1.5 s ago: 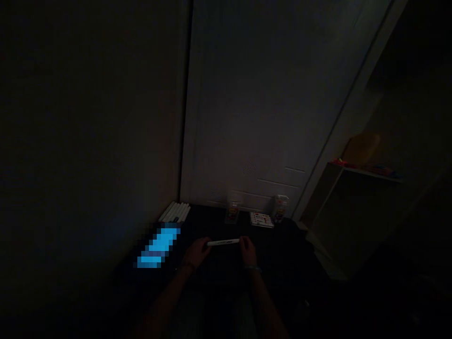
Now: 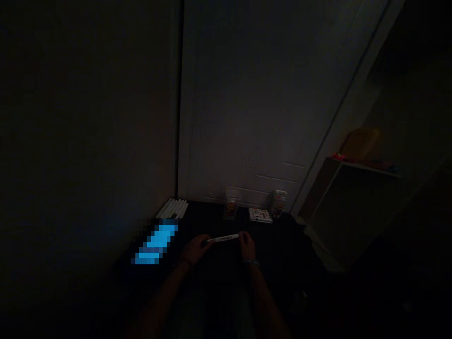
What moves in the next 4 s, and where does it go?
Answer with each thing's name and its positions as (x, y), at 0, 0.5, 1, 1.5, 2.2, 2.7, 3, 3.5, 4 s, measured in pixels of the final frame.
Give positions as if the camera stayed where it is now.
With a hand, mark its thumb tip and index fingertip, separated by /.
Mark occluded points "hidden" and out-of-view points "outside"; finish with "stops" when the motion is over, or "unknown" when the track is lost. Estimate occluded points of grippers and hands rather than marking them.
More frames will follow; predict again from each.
white marker pen: (224, 238) (225, 227) (217, 244) (222, 240) stops
left hand: (212, 242)/(212, 242) (213, 251)/(215, 243) (214, 242)/(211, 235) (210, 239)/(212, 240) (210, 238)/(211, 236) (211, 237)/(210, 239) (209, 236)/(210, 236) stops
right hand: (242, 235)/(239, 235) (218, 235)/(216, 235) (223, 253)/(223, 248) (237, 237)/(233, 239) (238, 237)/(235, 238) stops

